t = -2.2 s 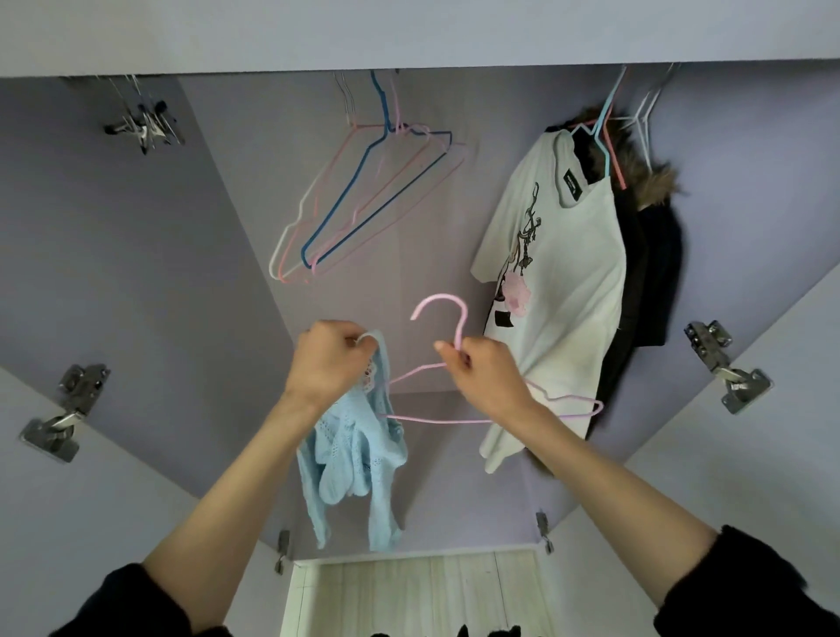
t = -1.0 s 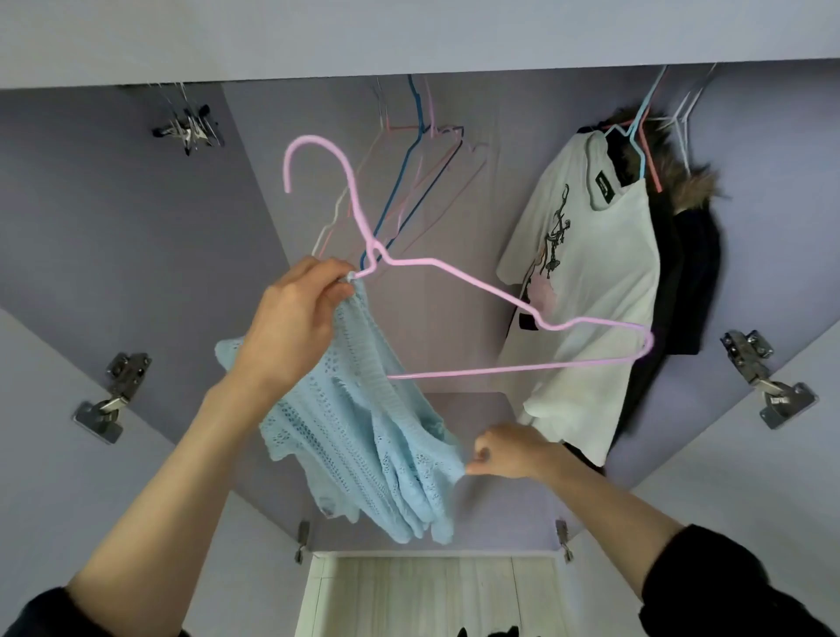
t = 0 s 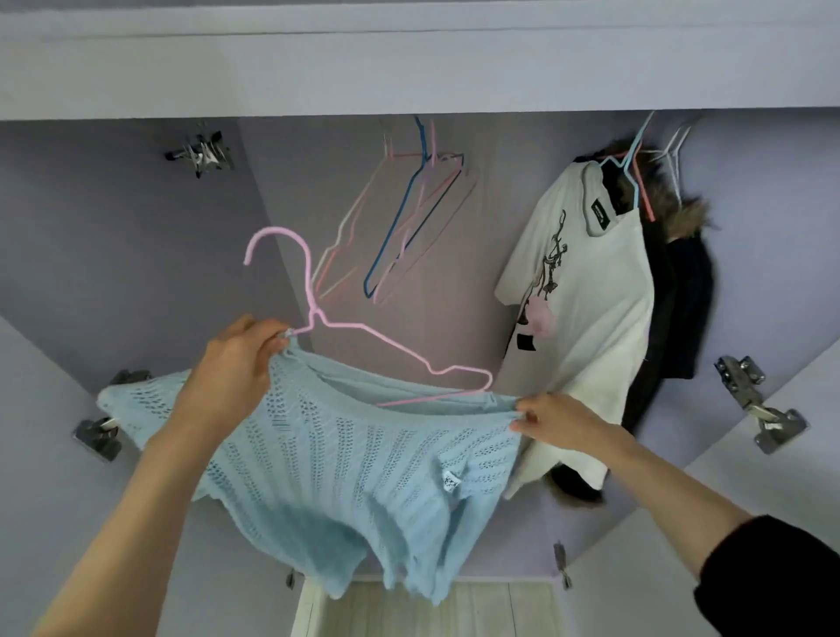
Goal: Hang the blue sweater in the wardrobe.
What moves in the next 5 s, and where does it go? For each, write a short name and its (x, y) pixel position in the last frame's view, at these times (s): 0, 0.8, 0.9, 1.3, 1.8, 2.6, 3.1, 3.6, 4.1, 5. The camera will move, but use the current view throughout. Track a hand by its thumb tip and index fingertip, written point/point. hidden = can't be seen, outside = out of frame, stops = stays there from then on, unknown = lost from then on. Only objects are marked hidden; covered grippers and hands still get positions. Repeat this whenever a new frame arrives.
light blue knit sweater: (361, 473) (398, 447) (400, 451) (423, 451) (450, 470) (557, 405) (554, 333) (579, 337) (597, 392) hidden
pink plastic hanger: (319, 344) (383, 311) (381, 311) (437, 290) (486, 321) (575, 253) (608, 190) (635, 172) (661, 169) hidden
left hand: (274, 337)/(286, 334) (339, 310)/(353, 309) (341, 307)/(351, 307) (324, 332)/(322, 333) (366, 348)/(367, 350) (438, 234)/(496, 148) (413, 191)/(461, 81) (405, 203)/(458, 85) (421, 360)/(422, 302) unknown
right hand: (511, 422)/(518, 425) (475, 351)/(465, 336) (483, 335)/(469, 315) (531, 303)/(516, 296) (523, 322)/(516, 334) (574, 278)/(559, 260) (587, 190)/(586, 172) (631, 199)/(624, 193) (554, 305)/(554, 270) unknown

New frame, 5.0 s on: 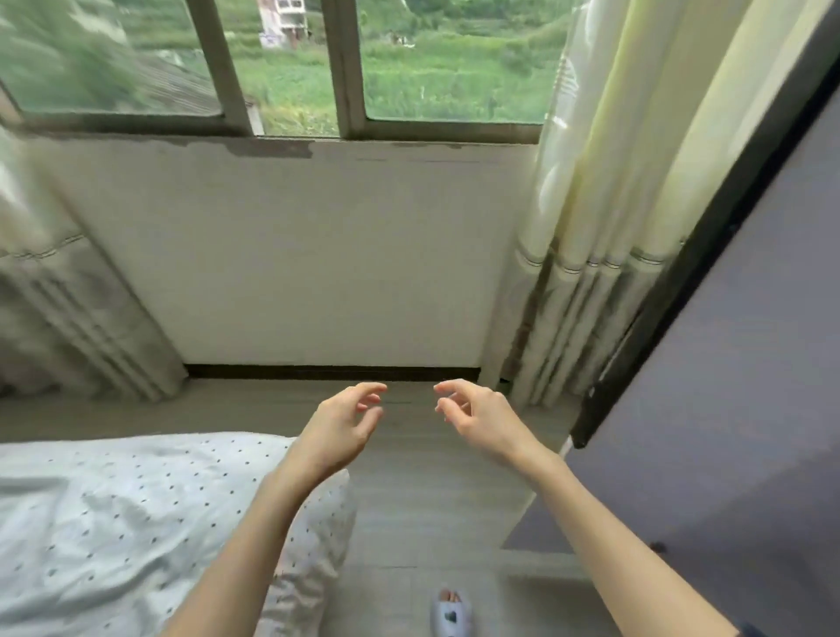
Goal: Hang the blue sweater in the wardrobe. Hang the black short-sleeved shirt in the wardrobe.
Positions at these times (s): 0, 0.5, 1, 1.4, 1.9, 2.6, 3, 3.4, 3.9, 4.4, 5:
left hand: (375, 407)/(384, 387) (286, 304)/(289, 293) (141, 271)/(142, 267) (28, 266)/(31, 264) outside outside outside outside outside outside outside
right hand: (438, 399)/(429, 390) (325, 275)/(314, 278) (172, 238)/(163, 247) (51, 233)/(42, 243) outside outside outside outside outside outside outside

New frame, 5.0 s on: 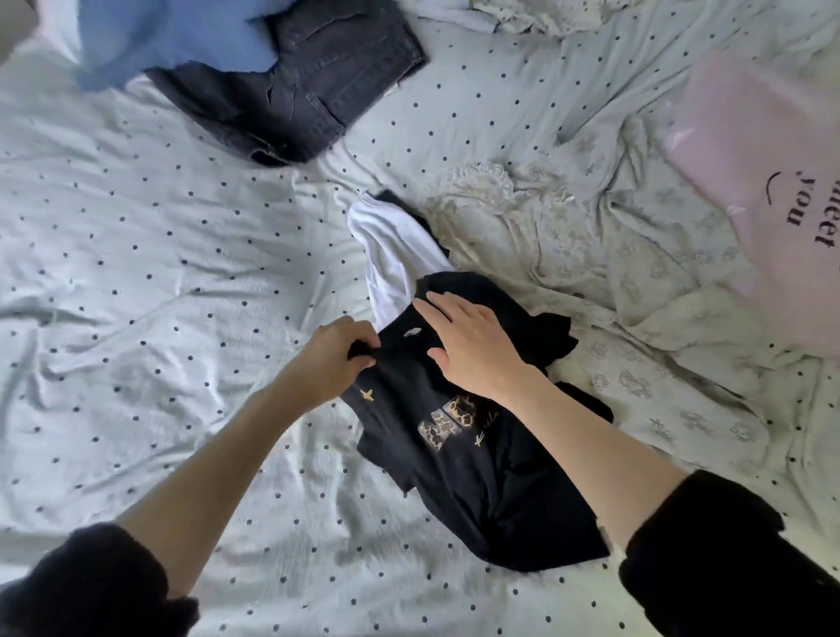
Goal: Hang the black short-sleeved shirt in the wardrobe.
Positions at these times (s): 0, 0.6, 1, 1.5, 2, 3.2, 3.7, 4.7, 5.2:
black T-shirt with gold lettering: (472, 427) (111, 426) hidden hidden hidden outside outside outside outside
left hand: (370, 354)/(375, 346) outside unknown
right hand: (428, 346)/(417, 291) outside unknown

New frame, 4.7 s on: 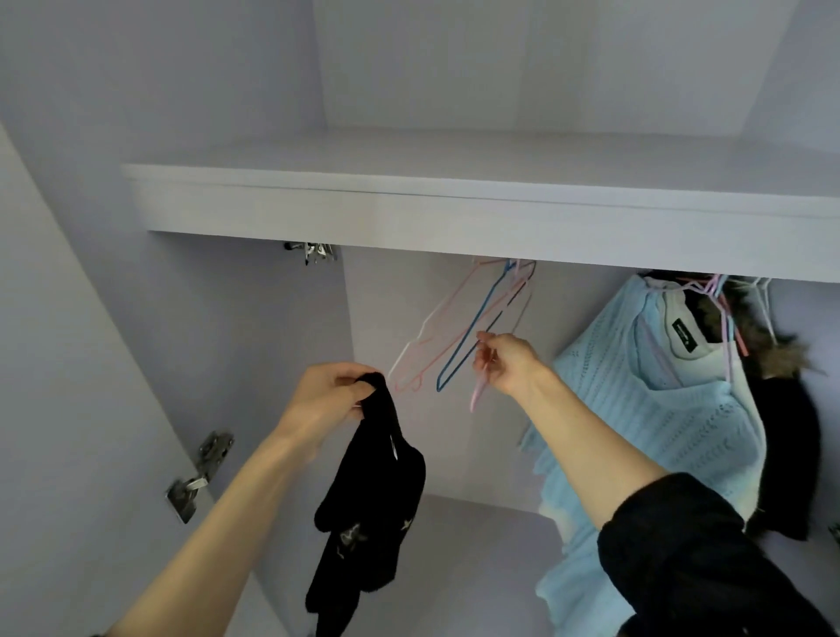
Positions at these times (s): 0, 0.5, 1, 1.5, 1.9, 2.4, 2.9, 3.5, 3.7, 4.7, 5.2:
black T-shirt with gold lettering: (367, 499) (421, 532) (430, 569) (412, 591) (398, 551) (462, 571) (471, 535) (434, 499) (451, 526) (527, 561) (554, 546)
pink plastic hanger: (505, 322) (568, 368) (627, 493) (598, 538) (596, 525) (530, 503) (535, 464) (444, 405) (451, 422) (564, 432) (625, 423)
left hand: (366, 392)/(382, 379) (383, 411)/(395, 403) (431, 442)/(433, 447) (404, 463)/(400, 474) (384, 441)/(379, 450) (494, 460)/(505, 464) (485, 430)/(486, 431) (397, 388)/(407, 391) (402, 407)/(411, 410) (449, 440)/(448, 439) (415, 442)/(422, 438)
right hand: (483, 348)/(478, 340) (560, 350)/(556, 382) (640, 447)/(613, 467) (598, 490)/(624, 519) (603, 478)/(631, 507) (528, 427)/(511, 477) (540, 464)/(551, 482) (578, 495)/(574, 478) (584, 477)/(581, 470) (578, 426)/(562, 431) (633, 419)/(618, 421)

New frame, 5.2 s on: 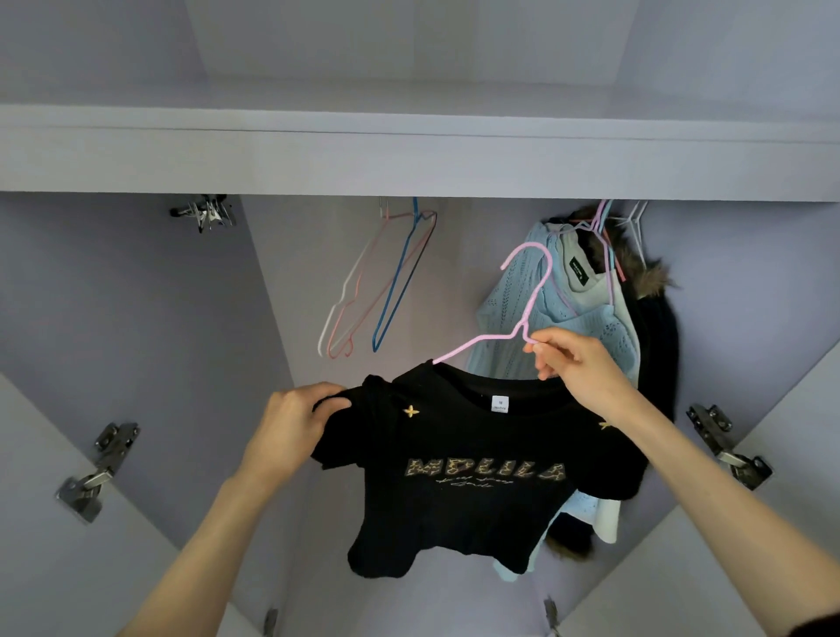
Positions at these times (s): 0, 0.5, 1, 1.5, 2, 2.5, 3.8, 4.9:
black T-shirt with gold lettering: (472, 466) (474, 458) (514, 494) (568, 414) (540, 346) (563, 359) (568, 347) hidden
pink plastic hanger: (520, 345) (509, 350) (538, 386) (560, 292) (570, 248) (577, 259) (590, 242) hidden
left hand: (338, 397)/(345, 393) (402, 389)/(403, 356) (421, 390)/(434, 368) (435, 263)/(491, 187) (416, 249)/(486, 173) (418, 253)/(483, 172) (423, 272)/(482, 185) unknown
right hand: (532, 345)/(520, 348) (520, 348)/(510, 353) (549, 391)/(543, 394) (559, 313)/(545, 299) (561, 246)/(561, 235) (579, 273)/(572, 261) (604, 270)/(594, 250) unknown

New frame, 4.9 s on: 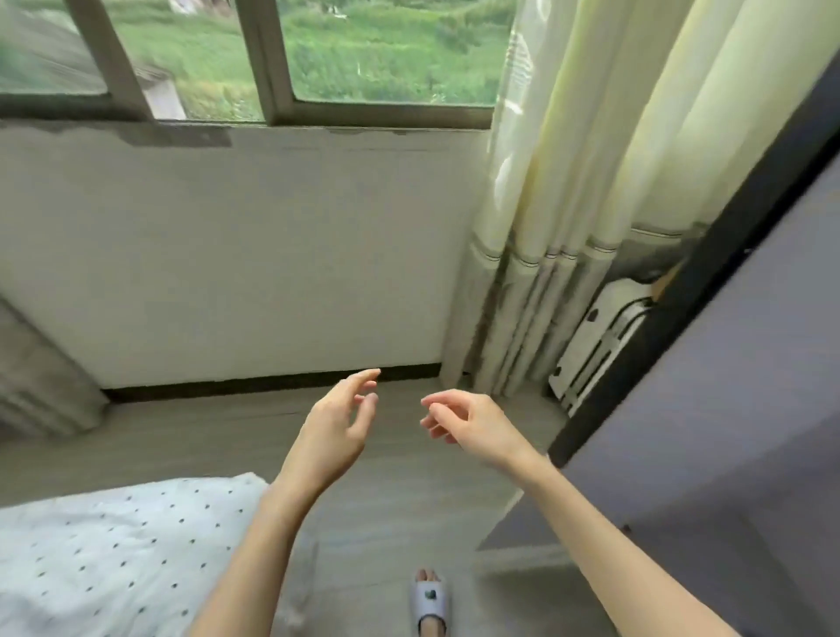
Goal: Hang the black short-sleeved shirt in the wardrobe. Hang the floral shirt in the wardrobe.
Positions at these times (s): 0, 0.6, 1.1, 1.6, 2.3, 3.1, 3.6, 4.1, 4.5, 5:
left hand: (372, 397)/(381, 371) (150, 299)/(152, 287) outside outside outside outside outside outside outside outside
right hand: (433, 408)/(419, 408) (205, 254)/(195, 263) (0, 247)/outside outside outside outside outside outside outside outside

